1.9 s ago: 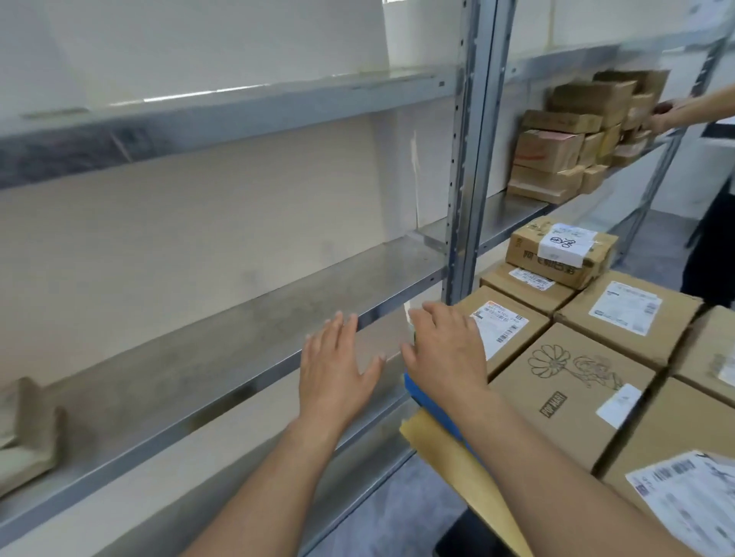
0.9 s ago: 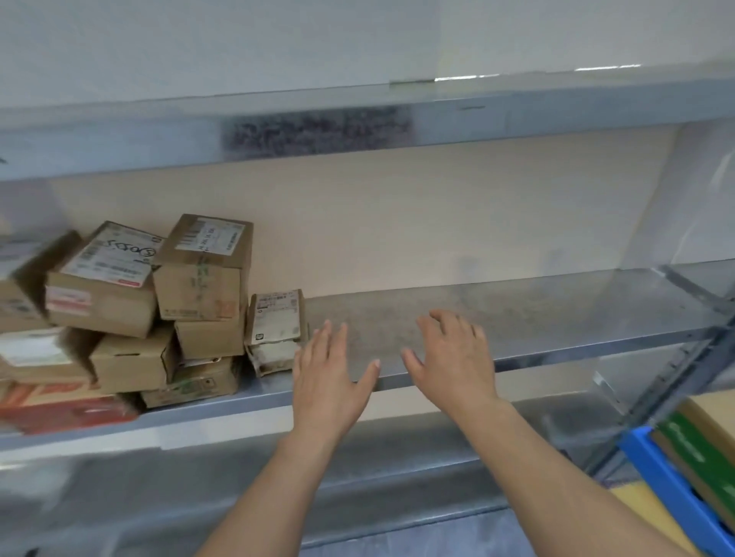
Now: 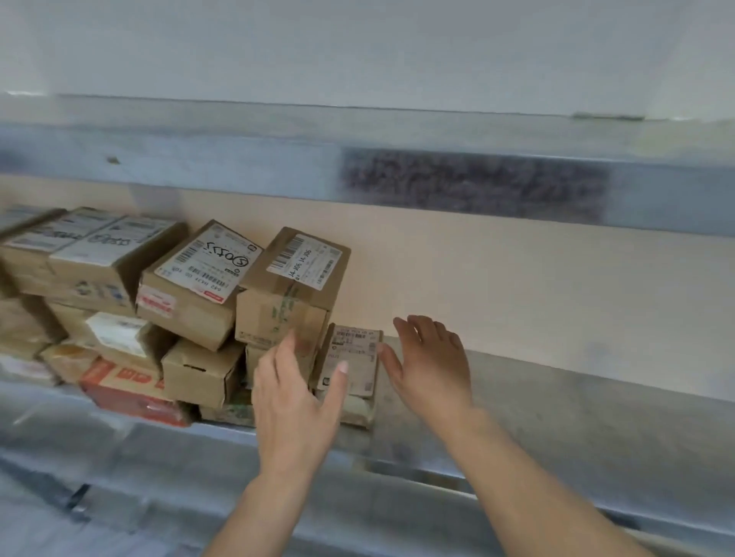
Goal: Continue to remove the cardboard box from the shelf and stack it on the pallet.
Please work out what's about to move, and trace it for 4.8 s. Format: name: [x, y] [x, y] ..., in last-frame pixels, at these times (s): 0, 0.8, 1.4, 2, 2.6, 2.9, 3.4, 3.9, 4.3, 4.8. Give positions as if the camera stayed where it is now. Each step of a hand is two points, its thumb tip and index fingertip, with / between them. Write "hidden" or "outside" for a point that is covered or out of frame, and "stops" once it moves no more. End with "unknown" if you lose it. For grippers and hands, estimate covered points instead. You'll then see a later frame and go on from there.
cardboard box with red print and J4-J06 label: [293, 287] [291, 276] [336, 281] [433, 314] [585, 414] [709, 466] outside outside outside outside
left hand: [343, 362]/[290, 335] [311, 291]/[236, 277] [334, 302]/[285, 261] [417, 342]/[383, 277] [549, 448]/[543, 358] [645, 478]/[623, 384] outside outside outside outside
right hand: [385, 345]/[401, 344] [341, 244]/[339, 252] [379, 275]/[377, 270] [476, 326]/[482, 319] [641, 461]/[664, 457] outside outside unknown

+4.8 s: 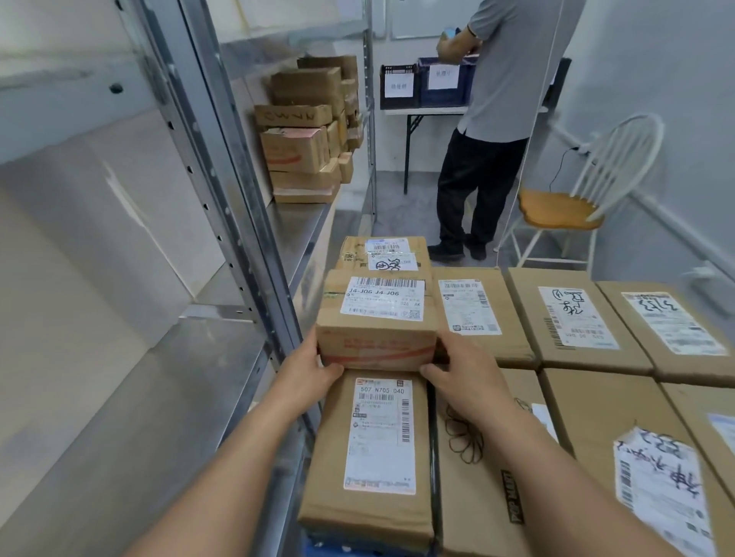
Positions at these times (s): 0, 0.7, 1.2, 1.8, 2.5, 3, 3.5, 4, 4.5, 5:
left hand: [342, 362]/[339, 320] [344, 352]/[343, 322] [341, 374]/[299, 347] outside/[290, 533] outside unknown
right hand: [423, 362]/[423, 337] [431, 352]/[425, 326] [450, 368]/[444, 348] [383, 513]/[381, 494] outside unknown

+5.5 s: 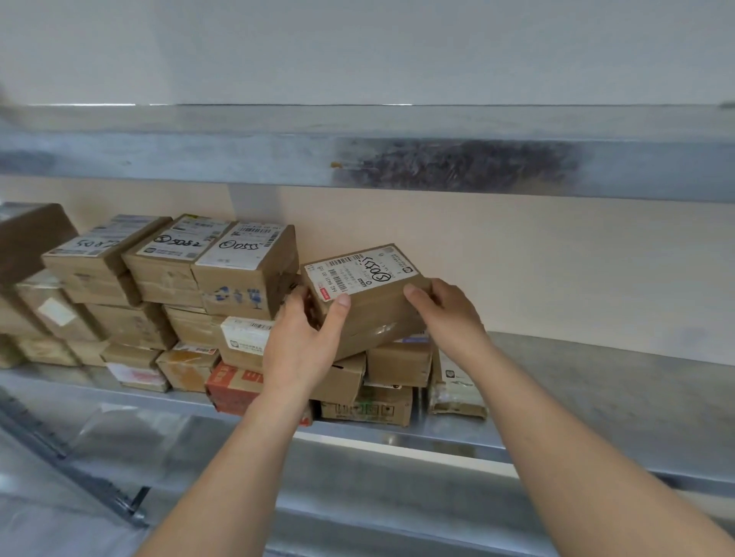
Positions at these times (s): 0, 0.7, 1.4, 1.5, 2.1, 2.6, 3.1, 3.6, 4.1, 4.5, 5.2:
cardboard box with red-tagged label marked 5550: [366, 299] [401, 309] [607, 396] [654, 411] outside outside outside outside outside outside outside
left hand: [343, 293]/[317, 286] [366, 341]/[348, 288] [567, 425]/[554, 354] [612, 437]/[602, 366] outside outside outside outside outside outside outside
right hand: [408, 284]/[409, 289] [439, 344]/[448, 303] [667, 472]/[707, 431] [720, 494]/outside outside outside outside outside outside outside unknown

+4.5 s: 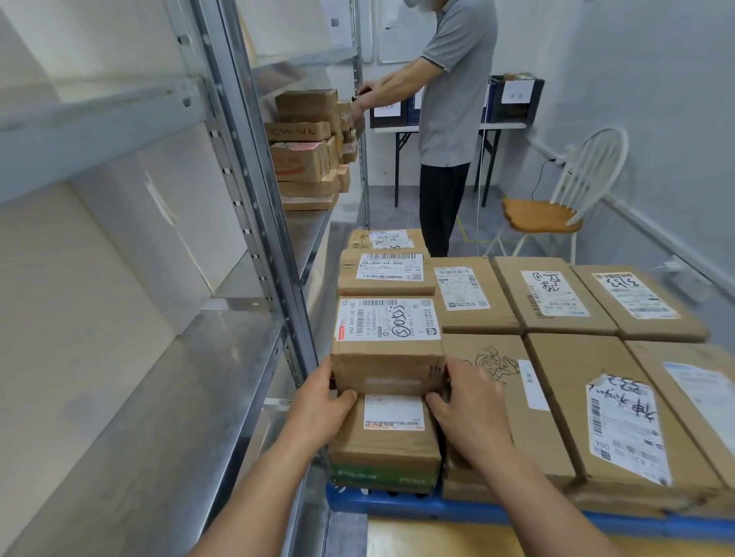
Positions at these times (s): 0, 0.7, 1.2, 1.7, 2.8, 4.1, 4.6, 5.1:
left hand: [358, 387]/[357, 355] [360, 386]/[309, 331] [373, 493]/[309, 431] outside unknown
right hand: [430, 381]/[435, 361] [454, 385]/[453, 347] [396, 453]/[384, 422] outside unknown

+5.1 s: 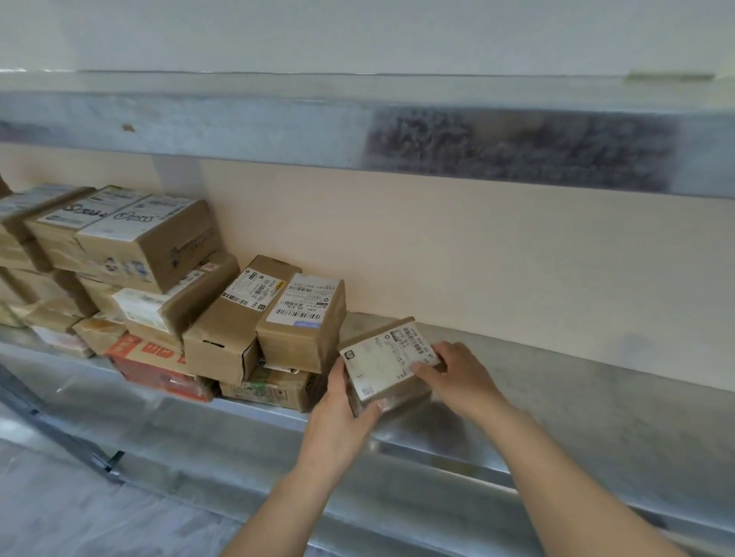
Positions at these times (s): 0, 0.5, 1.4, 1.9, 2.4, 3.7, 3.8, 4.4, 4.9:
small worn taped box with pale label: [390, 366] [404, 388] [577, 485] outside outside outside outside outside outside
left hand: [381, 400]/[350, 347] [372, 420]/[360, 358] [515, 501]/[535, 459] outside outside outside outside outside outside
right hand: [410, 362]/[420, 356] [417, 420]/[430, 377] outside/[664, 510] outside outside unknown

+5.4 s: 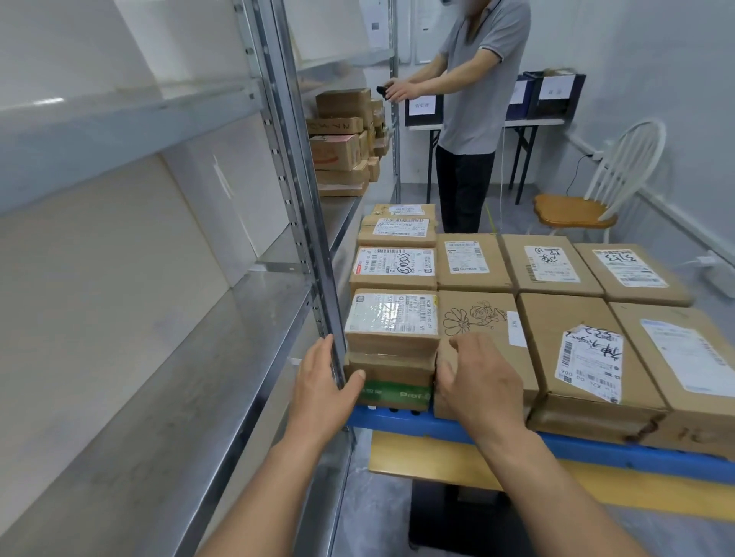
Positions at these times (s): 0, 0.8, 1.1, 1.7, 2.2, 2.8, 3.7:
left hand: [358, 367]/[328, 328] [252, 532]/[183, 513] outside unknown
right hand: [442, 362]/[451, 350] [269, 510]/[268, 445] outside unknown

